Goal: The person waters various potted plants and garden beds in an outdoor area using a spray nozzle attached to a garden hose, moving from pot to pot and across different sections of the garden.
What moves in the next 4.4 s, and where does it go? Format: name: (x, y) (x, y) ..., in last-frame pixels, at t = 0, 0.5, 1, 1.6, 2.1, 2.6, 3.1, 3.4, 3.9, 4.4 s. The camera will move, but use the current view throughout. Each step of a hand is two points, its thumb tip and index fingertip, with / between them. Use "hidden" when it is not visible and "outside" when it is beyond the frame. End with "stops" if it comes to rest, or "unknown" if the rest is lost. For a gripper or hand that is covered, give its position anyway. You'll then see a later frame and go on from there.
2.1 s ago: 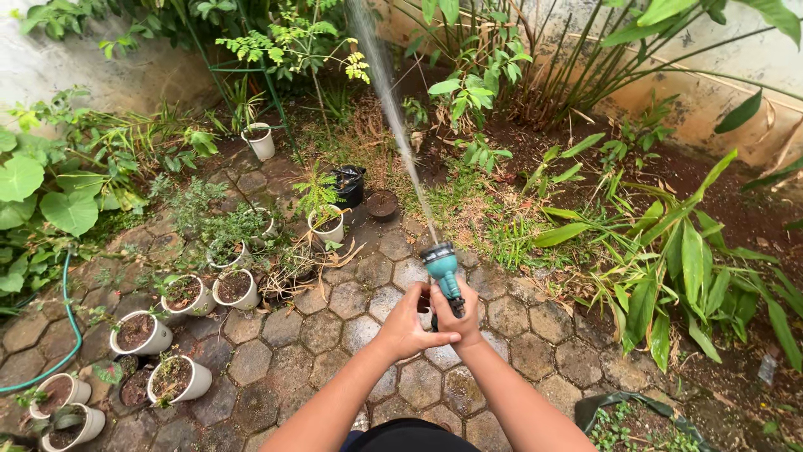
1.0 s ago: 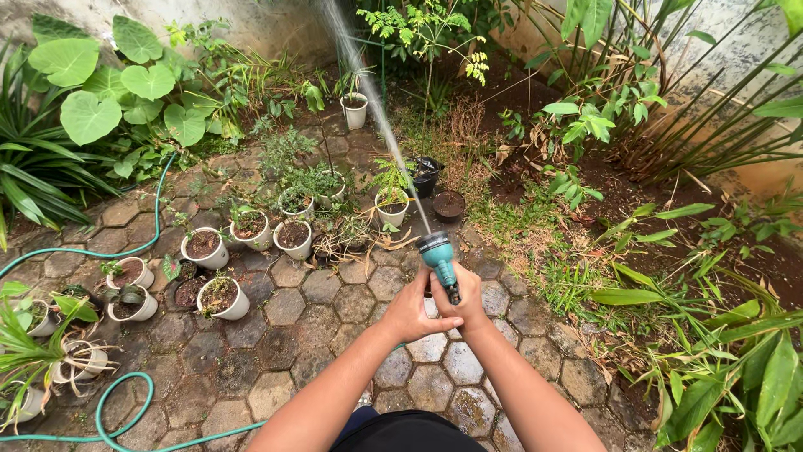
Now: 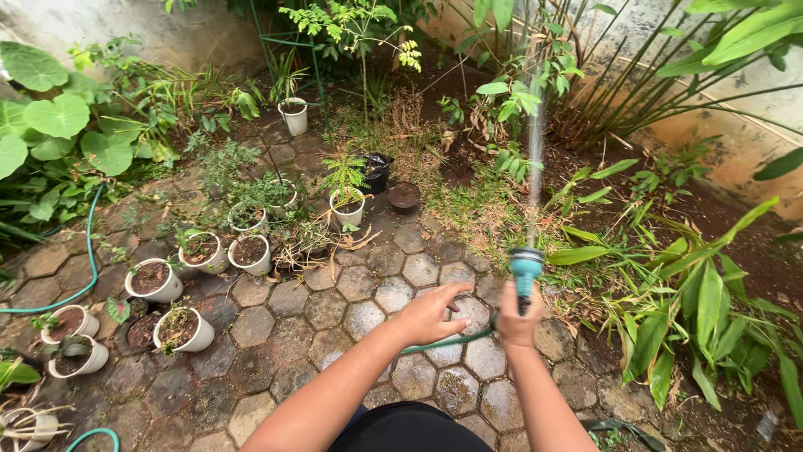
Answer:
teal spray nozzle: (524, 272) (531, 310) (588, 340) (581, 330) (526, 307) (507, 289) (472, 277) (480, 200) (480, 130) (488, 166)
green garden hose: (449, 342) (451, 370) (469, 379) (473, 366) (446, 366) (431, 360) (401, 353) (406, 333) (405, 287) (413, 313)
left hand: (466, 325)/(467, 288) (478, 323)/(483, 299) (474, 325)/(480, 308) (482, 329)/(490, 312) (490, 348)/(492, 310) (460, 331)/(458, 296) (455, 330)/(451, 291) (467, 296)/(456, 246) (470, 234)/(453, 197) (474, 258)/(457, 224)
right hand: (510, 284)/(509, 290) (519, 319)/(519, 327) (570, 347)/(566, 350) (564, 335)/(562, 337) (515, 317)/(515, 314) (496, 300)/(497, 296) (464, 289)/(466, 290) (468, 218)/(469, 224) (464, 155)/(463, 161) (473, 186)/(471, 192)

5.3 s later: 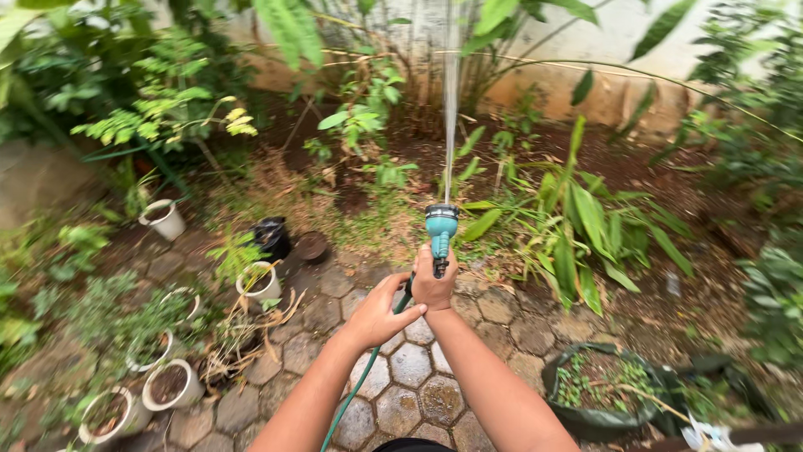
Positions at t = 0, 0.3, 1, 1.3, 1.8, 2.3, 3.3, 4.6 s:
teal spray nozzle: (440, 230) (470, 247) (485, 288) (488, 276) (502, 252) (541, 251) (619, 331) (588, 345)
green garden hose: (364, 374) (383, 373) (423, 367) (421, 363) (421, 356) (437, 366) (446, 421) (438, 429)
left hand: (423, 310)/(408, 274) (439, 322)/(430, 289) (447, 357)/(453, 315) (447, 346)/(463, 287) (458, 311)/(468, 238) (425, 291)/(430, 236) (409, 309)/(416, 259) (417, 326)/(427, 274)
right hand: (425, 247)/(423, 248) (452, 261)/(451, 263) (467, 299)/(467, 298) (471, 288)/(471, 290) (483, 268)/(479, 272) (520, 266)/(515, 271) (593, 332)/(589, 340) (562, 345)/(559, 352)

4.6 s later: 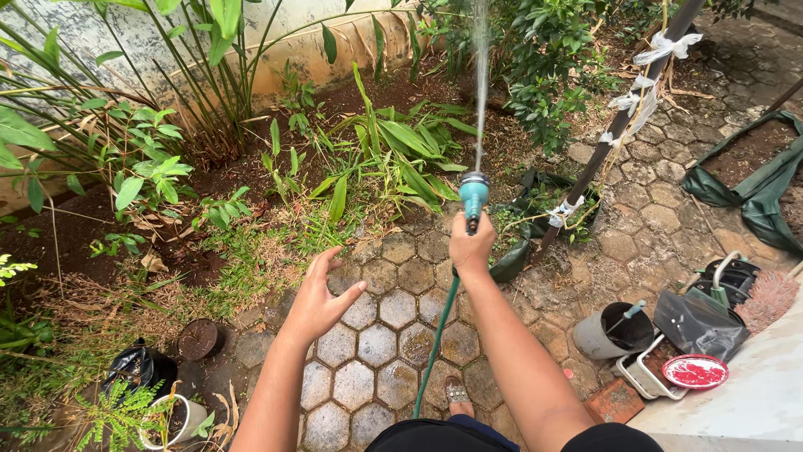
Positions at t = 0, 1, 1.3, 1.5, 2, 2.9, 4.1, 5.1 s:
teal spray nozzle: (473, 198) (514, 233) (510, 236) (510, 237) (494, 242) (516, 253) (485, 253) (519, 250)
green garden hose: (437, 342) (443, 360) (442, 362) (440, 362) (440, 365) (442, 362) stops
left hand: (365, 287)/(336, 246) (388, 301)/(364, 261) (386, 303)/(360, 262) (385, 303)/(360, 263) (387, 304)/(362, 262) (389, 305)/(366, 264) (379, 298)/(362, 263) (383, 298)/(367, 263)
right hand: (460, 212)/(461, 219) (501, 245)/(499, 253) (498, 249)/(496, 258) (497, 250)/(495, 259) (483, 256)/(484, 265) (502, 262)/(501, 269) (472, 264)/(476, 267) (502, 257)/(506, 256)

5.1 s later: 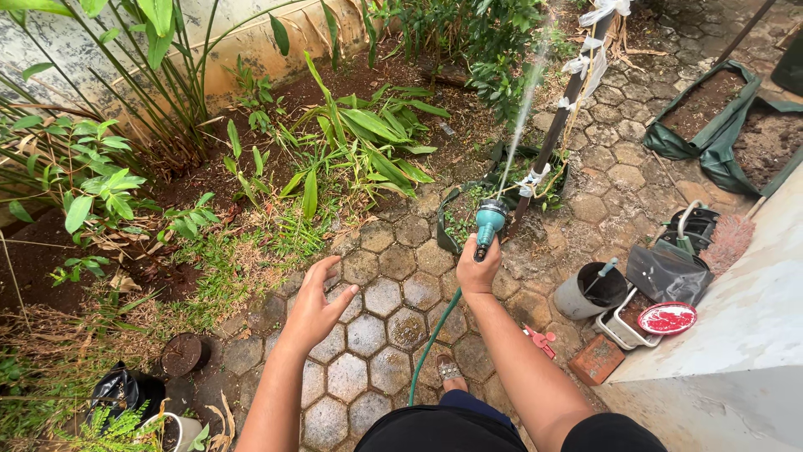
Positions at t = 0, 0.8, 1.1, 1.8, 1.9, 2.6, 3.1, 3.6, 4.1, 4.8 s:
teal spray nozzle: (489, 225) (454, 229) (464, 234) (460, 241) (459, 241) (482, 247) (445, 264) (474, 259) (500, 253) (401, 275)
green garden hose: (429, 342) (425, 348) (422, 352) (426, 356) (426, 356) (430, 358) (423, 360) (431, 358) (441, 357) (409, 362)
left hand: (357, 289)/(338, 256) (352, 302)/(334, 269) (357, 304)/(336, 273) (358, 305)/(338, 275) (359, 307)/(340, 278) (360, 307)/(341, 277) (361, 311)/(342, 281) (357, 321)/(339, 290) (359, 327)/(340, 296) (360, 330)/(339, 301)
right hand: (473, 234)/(477, 233) (447, 243)/(451, 252) (456, 247)/(459, 255) (454, 254)/(458, 265) (453, 254)/(457, 265) (472, 256)/(473, 268) (438, 277)/(444, 288) (466, 269)/(471, 279) (493, 265)/(496, 274) (399, 290)/(406, 295)

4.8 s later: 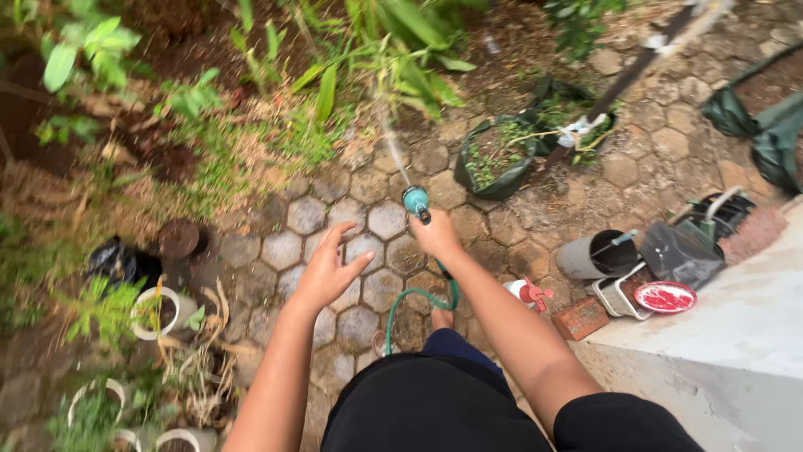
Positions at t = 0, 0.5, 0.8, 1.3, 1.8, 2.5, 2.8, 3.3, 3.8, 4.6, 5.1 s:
teal spray nozzle: (418, 203) (387, 227) (358, 236) (306, 220) (266, 275) (176, 338) (159, 369) (180, 411) (207, 406) (238, 369) (242, 374)
green garden hose: (412, 291) (404, 296) (390, 295) (314, 331) (308, 367) (274, 436) outside outside (294, 383) (338, 374) (336, 380)
left hand: (372, 256)/(354, 222) (345, 287)/(325, 260) (337, 300)/(317, 278) (303, 312)/(275, 289) (287, 332)/(255, 311) (258, 358)/(219, 327) (249, 379)/(206, 355) (261, 399)/(228, 379) (277, 402)/(253, 377) (307, 374)/(290, 347) (313, 370)/(300, 349)
right hand: (414, 218)/(419, 225) (390, 244)/(401, 242) (369, 254)/(377, 249) (313, 241)/(324, 249) (275, 294)/(284, 293) (195, 353)/(205, 346) (182, 383)/(193, 373) (205, 416)/(209, 405) (231, 411)/(239, 399) (263, 373)/(273, 362) (268, 383)/(274, 370)

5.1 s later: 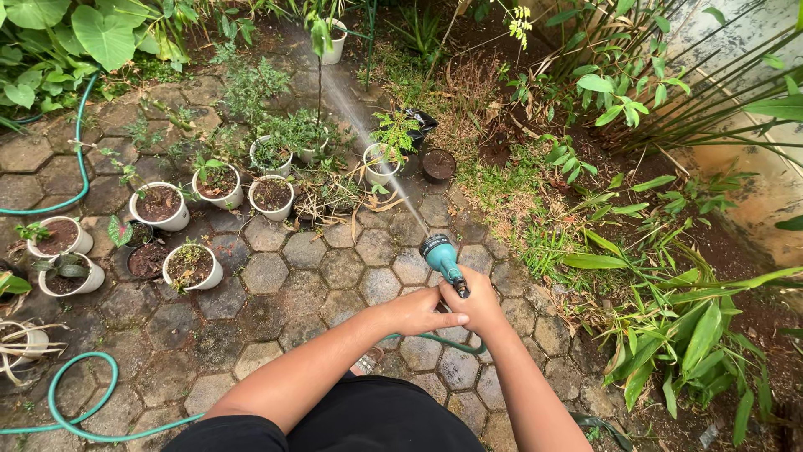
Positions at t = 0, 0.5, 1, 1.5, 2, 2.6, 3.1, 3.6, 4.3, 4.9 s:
teal spray nozzle: (443, 259) (419, 186) (400, 85) (421, 103) (426, 112) (377, 117) (379, 123) (380, 123) (347, 138) (330, 141)
green garden hose: (449, 343) (443, 320) (442, 286) (442, 254) (447, 250) (419, 293) (419, 294) (421, 295) (411, 294) (403, 291)
left hand: (463, 323)/(454, 301) (441, 248)/(436, 210) (444, 262)/(441, 227) (429, 291)/(430, 268) (429, 284)/(431, 271) (395, 215)/(401, 205) (405, 204)/(416, 185) (407, 202)/(417, 186) (384, 210)/(396, 196) (376, 212)/(385, 201)
right hand: (442, 282)/(448, 284) (415, 206)/(426, 212) (394, 105)/(408, 125) (374, 50)/(391, 73) (374, 51)/(390, 72) (373, 140)/(385, 149) (376, 148)/(389, 157) (377, 147)/(390, 155) (347, 164)/(361, 171) (333, 169)/(350, 174)

